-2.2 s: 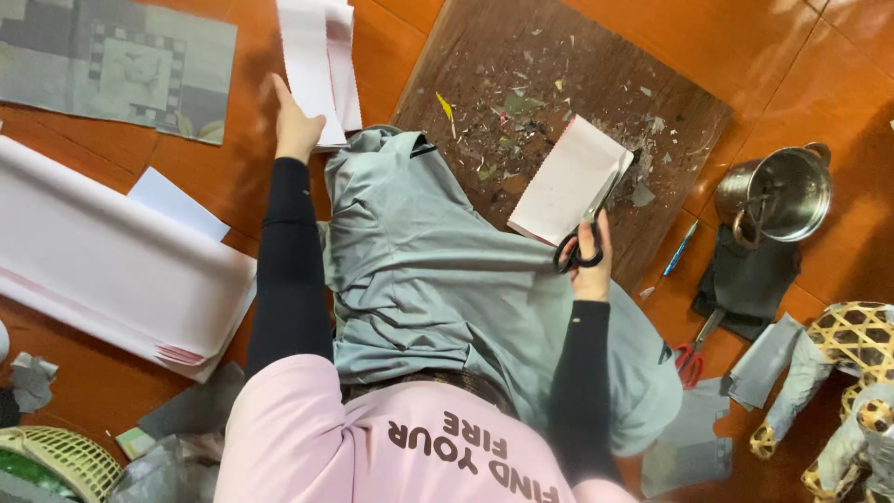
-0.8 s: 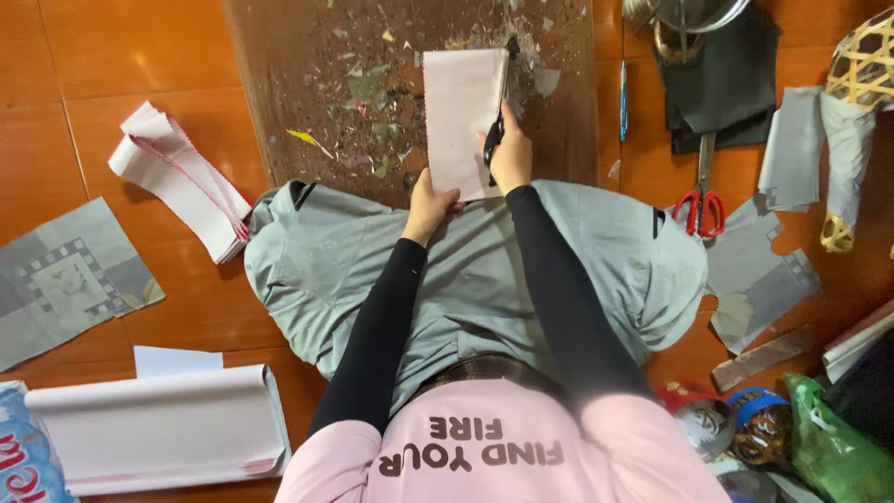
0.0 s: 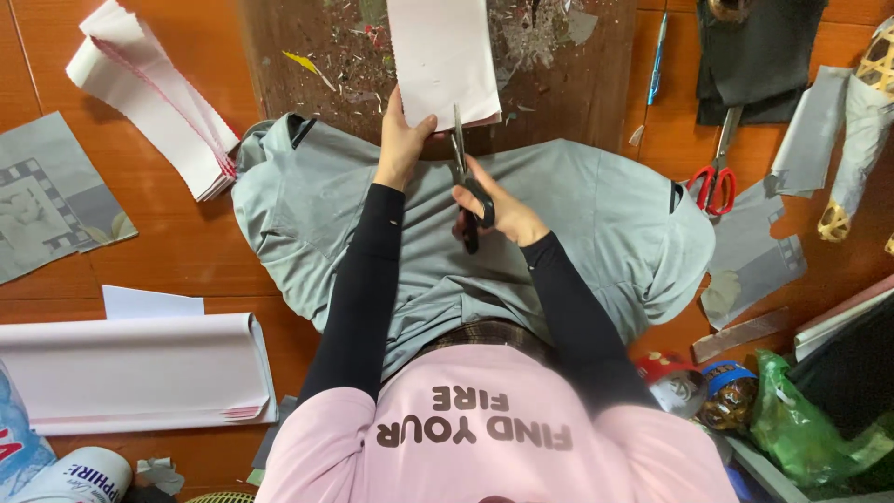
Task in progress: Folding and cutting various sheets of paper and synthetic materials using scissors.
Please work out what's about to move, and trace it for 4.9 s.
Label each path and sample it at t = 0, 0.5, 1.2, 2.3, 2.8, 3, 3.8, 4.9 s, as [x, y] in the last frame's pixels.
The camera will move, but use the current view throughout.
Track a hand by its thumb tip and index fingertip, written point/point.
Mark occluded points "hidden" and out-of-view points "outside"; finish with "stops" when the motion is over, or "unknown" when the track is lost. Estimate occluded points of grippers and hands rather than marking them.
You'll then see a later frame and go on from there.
black-handled pinking shears: [465, 182] [464, 169] [467, 163] [476, 129] [481, 99] [488, 75] [534, 73] [655, 112]
white folded paper with red zigzag edge: [444, 56] [449, 54] [461, 59] [482, 84] [484, 77] [495, 78] [454, 110] [454, 110]
white paper strip with zigzag edges: hidden hidden hidden hidden hidden hidden [184, 78] outside
left hand: [436, 118]/[413, 76] [440, 118]/[420, 77] [446, 120]/[417, 77] [455, 146]/[432, 94] [456, 149]/[436, 93] [458, 152]/[438, 95] [290, 83]/[220, 24] [196, 190]/[161, 161]
right hand: [455, 193]/[463, 155] [447, 186]/[458, 146] [447, 171]/[466, 133] [459, 138]/[480, 103] [454, 110]/[481, 78] [458, 92]/[483, 57] [525, 99]/[548, 49] [627, 144]/[673, 105]

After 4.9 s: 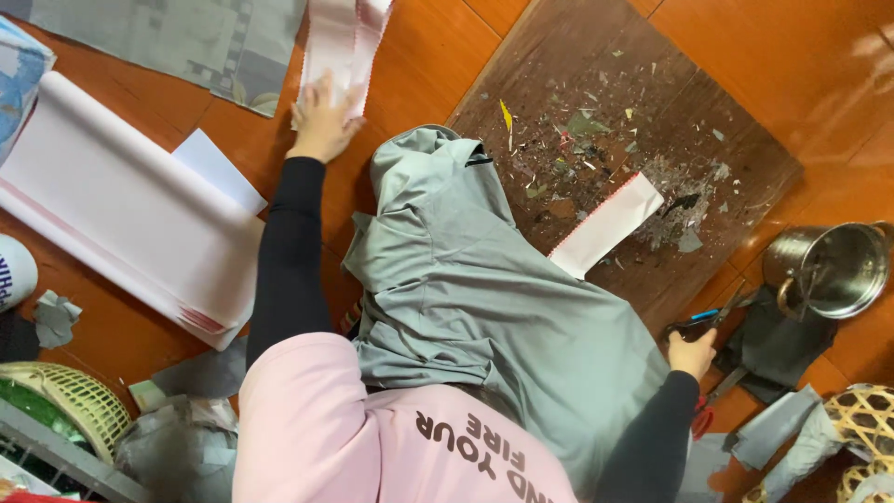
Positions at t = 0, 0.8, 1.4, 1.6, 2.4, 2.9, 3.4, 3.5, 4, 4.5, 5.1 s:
black-handled pinking shears: [705, 321] [726, 332] [722, 330] [725, 332] [726, 334] [718, 337] [734, 313] stops
white paper strip with zigzag edges: [332, 49] [365, 48] stops
large grey patterned sheet: [175, 35] [175, 35] [195, 15] [192, 27] [183, 25] outside [584, 111] [608, 166] [653, 197] [641, 209] [620, 197]
left hand: [364, 123]/[362, 86] [288, 103]/[280, 100] [298, 85]/[277, 98] [310, 89]/[289, 82] [298, 84]/[286, 83] [265, 1]/outside [602, 225]/[609, 213] [588, 260]/[594, 252] [630, 186]/[636, 166] [566, 214]/[558, 199] [554, 212]/[546, 193]
right hand: [672, 329]/[718, 326] [697, 342]/[742, 340] [695, 340]/[739, 335] [693, 340]/[736, 335] [694, 344]/[739, 340] [687, 341]/[729, 338] [694, 292]/[737, 288] [669, 284]/[721, 267] [647, 265]/[648, 256] [651, 267]/[663, 256] [641, 248]/[662, 233]

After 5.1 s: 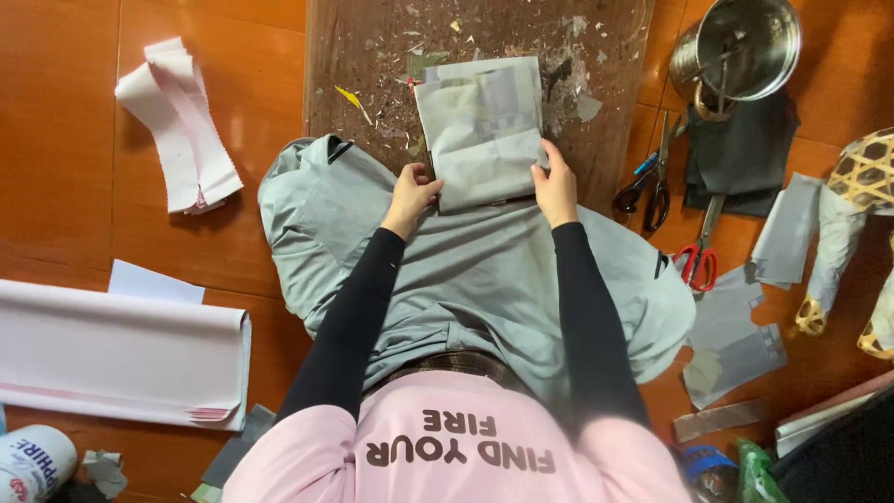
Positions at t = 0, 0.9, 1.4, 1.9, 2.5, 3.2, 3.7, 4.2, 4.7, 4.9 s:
large grey patterned sheet: [482, 133] [486, 119] [502, 145] [497, 236] [592, 173] [548, 271] stops
small folded grey sheet: [786, 231] [786, 231] [786, 231] [786, 231] [786, 231] [830, 258] [820, 283] [812, 332] stops
grey sheet with cut-out notches: [729, 335] [729, 335] [729, 335] [729, 335] [729, 335] [729, 335] [729, 335] [727, 352] [744, 336] [716, 312]
left hand: [441, 181]/[428, 166] [464, 133]/[456, 124] [460, 163]/[465, 142] [444, 174]/[454, 167] [542, 167]/[551, 127] [540, 271]/[542, 264] [542, 269]/[541, 267] [543, 274]/[540, 273] [541, 264]/[536, 267] [541, 226]/[545, 248]
right hand: [533, 166]/[543, 140] [533, 160]/[543, 137] [539, 186]/[537, 175] [573, 244]/[562, 232] [612, 219]/[608, 209] [773, 210]/[798, 210] [786, 299]/[793, 293] [699, 347]/[711, 356] [713, 342]/[721, 348] [730, 328]/[709, 320]

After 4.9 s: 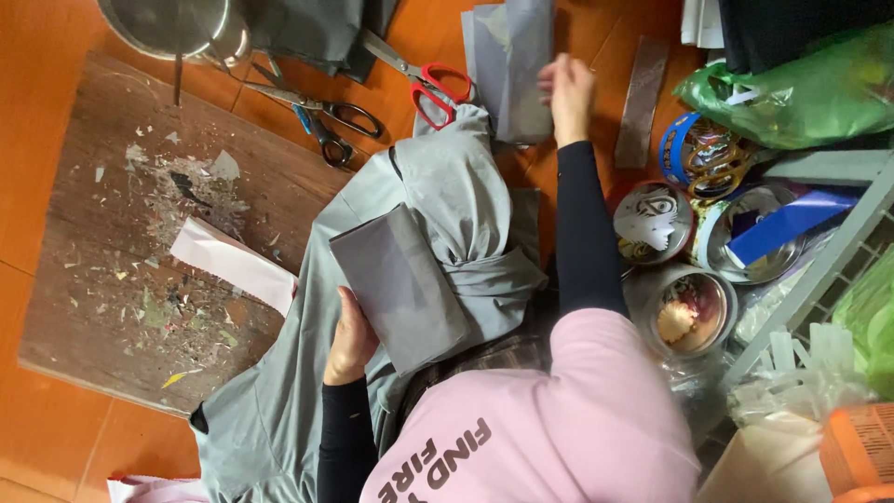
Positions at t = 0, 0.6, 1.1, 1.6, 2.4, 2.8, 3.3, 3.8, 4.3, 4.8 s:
white folded paper with red zigzag edge: [235, 264] [235, 264] [235, 264] [235, 264] [235, 264] [235, 264] [235, 264] [235, 264] [235, 264] [260, 263]
large grey patterned sheet: [401, 288] [405, 276] [392, 258] [396, 261] [380, 262] [330, 262] [343, 249] [635, 37] [636, 53] [636, 53]
small folded grey sheet: [489, 67] [474, 69] [230, 400] [259, 402] [315, 301] hidden hidden hidden hidden hidden
grey sheet with cut-out notches: [525, 70] [505, 55] [420, 209] [388, 274] [395, 224] hidden hidden hidden hidden hidden
left hand: [345, 291]/[380, 277] [346, 288]/[365, 285] [360, 287]/[381, 269] [351, 288]/[368, 272] [368, 293]/[362, 277] [317, 292]/[329, 279] [344, 283]/[346, 267] [451, 322]/[447, 325] [320, 328]/[320, 327] [294, 295]/[283, 295]
right hand: [547, 60]/[534, 79] [520, 66]/[534, 60] [475, 253]/[468, 191] [411, 281]/[393, 221] [420, 238]/[412, 201] [351, 328]/[331, 294] [416, 266]/[398, 247] [583, 113]/[593, 87] [318, 164]/[317, 147] [293, 254]/[298, 228]

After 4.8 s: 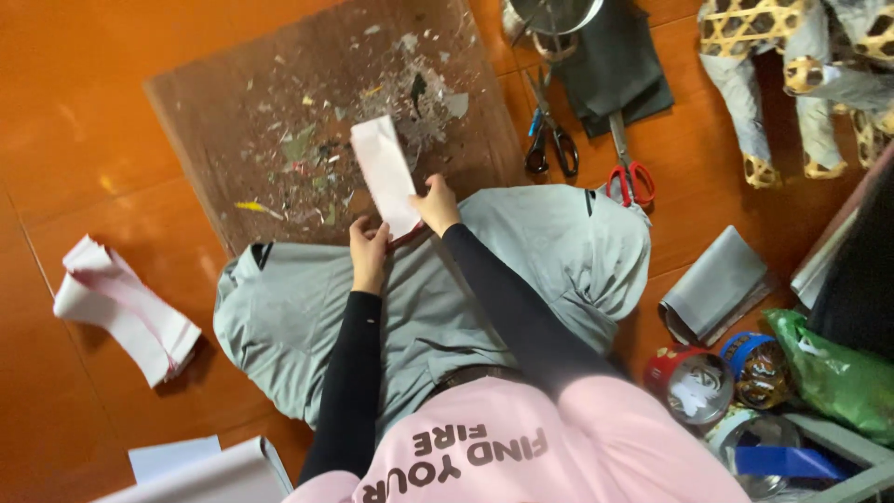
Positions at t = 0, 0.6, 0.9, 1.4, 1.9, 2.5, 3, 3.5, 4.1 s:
white folded paper with red zigzag edge: [387, 176] [414, 182] [660, 143] [687, 222] stops
dark grey-green folded sheet: [612, 67] [612, 67] [612, 67] [612, 67] [635, 43] [642, 31] [647, 31] [417, 213] [387, 220]
left hand: [386, 221]/[374, 214] [429, 242]/[429, 221] [457, 264]/[452, 240] [526, 320]/[531, 287] [523, 304]/[525, 278] [518, 297]/[525, 281] [507, 284]/[508, 278] [374, 234]/[375, 215] [384, 224]/[400, 214]
right hand: [410, 192]/[429, 179] [426, 189]/[420, 170] [683, 177]/[718, 136] [625, 117]/[620, 129] [634, 80]/[635, 86] [629, 61]/[617, 72] [600, 87]/[599, 111] [491, 226]/[493, 234] [417, 248]/[418, 217]

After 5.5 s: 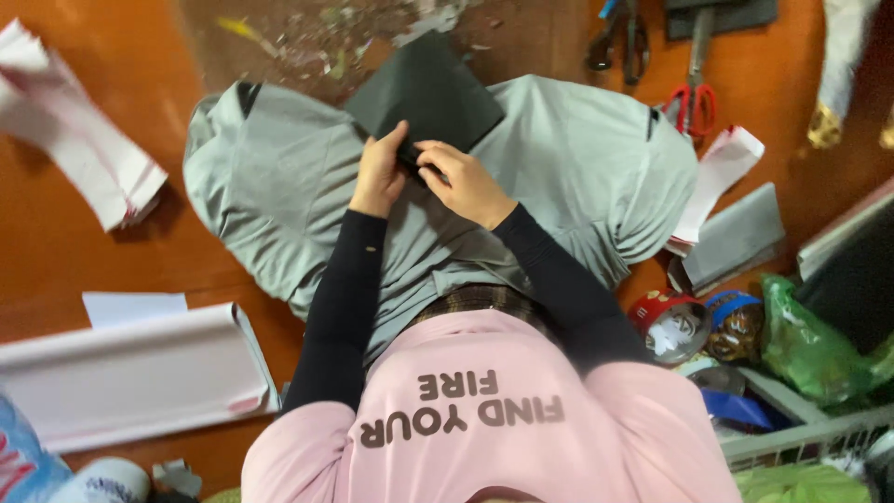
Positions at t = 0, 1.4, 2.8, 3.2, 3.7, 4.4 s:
dark grey-green folded sheet: [425, 101] [223, 61] [322, 104] [338, 95] [354, 133] [400, 187]
red-handled scissors: [693, 95] [530, 221] [465, 206] [458, 212] [460, 225] [474, 234]
left hand: [404, 121]/[401, 123] [164, 121]/[176, 96] [291, 161]/[275, 125] [315, 146]/[305, 117] [292, 128]/[177, 45] [373, 144]/[380, 133]
right hand: [424, 171]/[423, 160] [566, 272]/[503, 245] [532, 220]/[431, 216] [514, 247]/[434, 225] [460, 255]/[454, 237] [487, 257]/[465, 250]

